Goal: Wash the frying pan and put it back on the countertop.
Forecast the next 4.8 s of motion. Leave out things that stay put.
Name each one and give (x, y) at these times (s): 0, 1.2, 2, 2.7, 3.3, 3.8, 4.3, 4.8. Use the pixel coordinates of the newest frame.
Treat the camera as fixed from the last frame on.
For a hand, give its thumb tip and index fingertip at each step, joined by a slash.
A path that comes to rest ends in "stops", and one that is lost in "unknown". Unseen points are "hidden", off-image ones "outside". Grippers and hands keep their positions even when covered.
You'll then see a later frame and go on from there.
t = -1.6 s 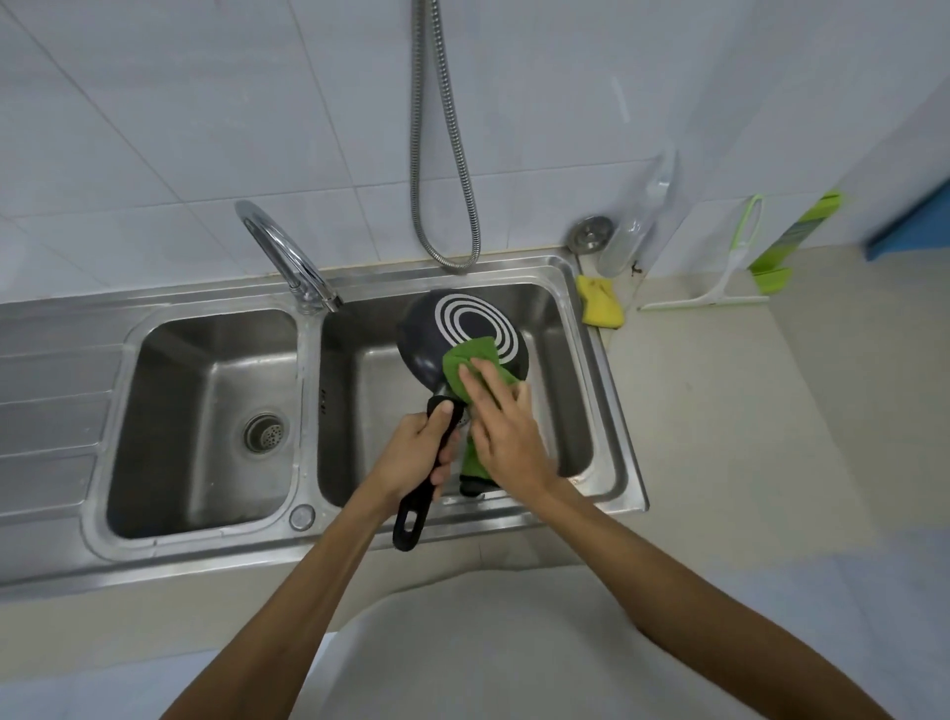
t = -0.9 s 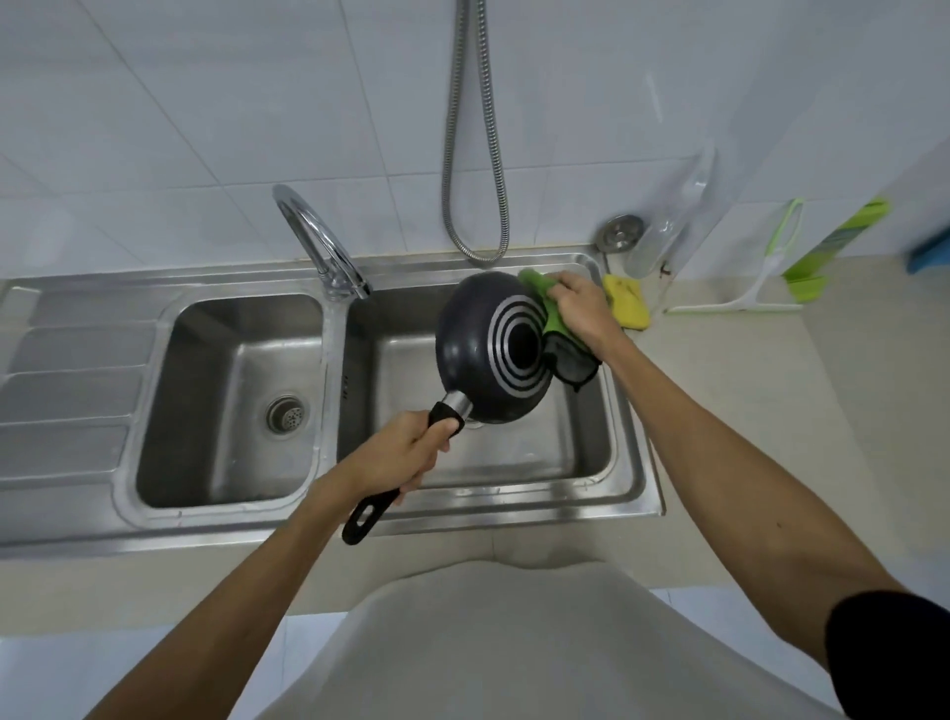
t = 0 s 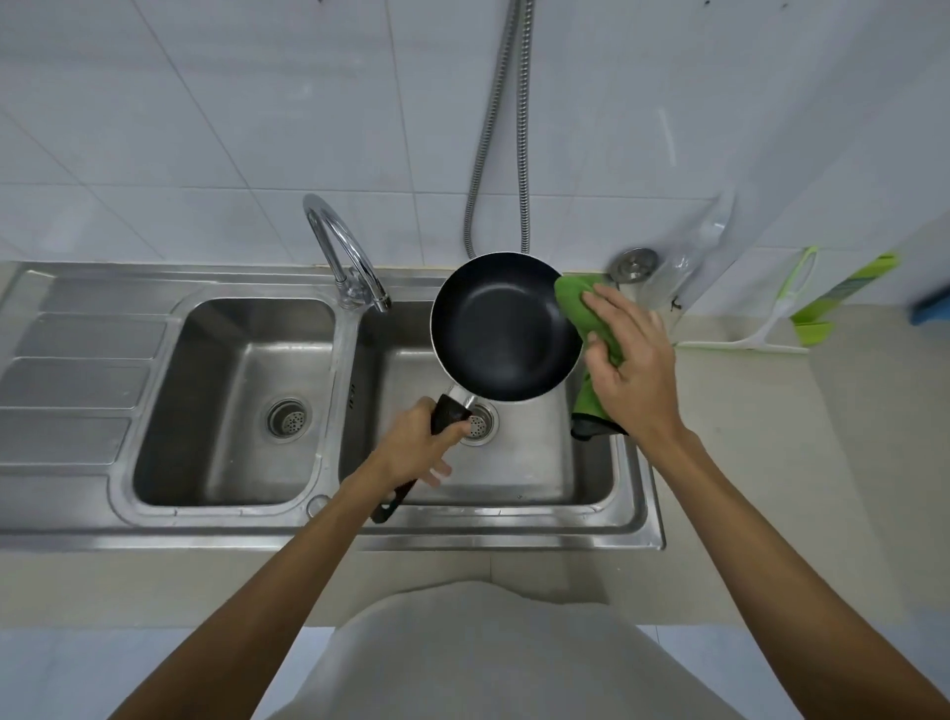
small black frying pan: (506, 327) (536, 360) (564, 365) (543, 365) (557, 384) (563, 398) (542, 379) (560, 368)
green cloth with black trim: (591, 344) (509, 327) (518, 417) (582, 357) (547, 338) (513, 413) (624, 348) (501, 392)
left hand: (469, 423)/(447, 426) (497, 456)/(478, 465) (492, 441)/(477, 466) (488, 441)/(482, 464) (506, 463)/(492, 491) (493, 468)/(486, 489) (468, 447)/(461, 433) (476, 427)/(468, 415)
right hand: (596, 335)/(590, 295) (520, 368)/(507, 305) (538, 436)/(512, 403) (600, 377)/(596, 367) (564, 389)/(550, 333) (530, 430)/(516, 394) (650, 349)/(647, 308) (502, 419)/(493, 405)

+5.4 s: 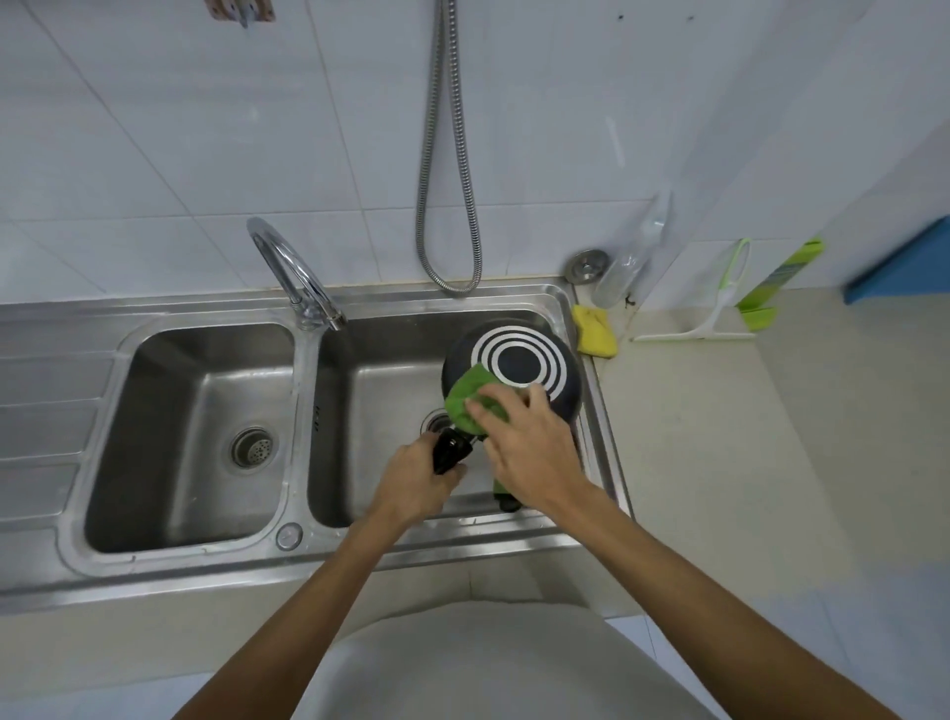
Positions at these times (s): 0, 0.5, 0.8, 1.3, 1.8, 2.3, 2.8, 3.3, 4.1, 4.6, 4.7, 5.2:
small black frying pan: (512, 379) (526, 393) (519, 407) (511, 426) (540, 452) (513, 392) (608, 443) (796, 475) outside (936, 385) (929, 379) (897, 336)
green cloth with black trim: (477, 405) (486, 374) (534, 370) (642, 494) (653, 537) (659, 526) stops
left hand: (461, 465)/(445, 456) (469, 459)/(449, 451) (471, 466)/(453, 447) (452, 499)/(430, 490) (491, 531)/(471, 539) (504, 475)/(523, 529) (579, 553)/(576, 597) (740, 610)/(738, 661) (942, 465)/(930, 485) (905, 415)/(898, 428) (899, 411)/(888, 419) (902, 369)/(866, 361)
right hand: (487, 438)/(472, 406) (497, 393)/(483, 367) (544, 373)/(538, 338) (661, 506)/(656, 470) (611, 502)/(618, 480) (537, 489)/(521, 505) (580, 523)/(557, 546) (748, 552)/(726, 570) outside outside outside (924, 401)/(929, 405)

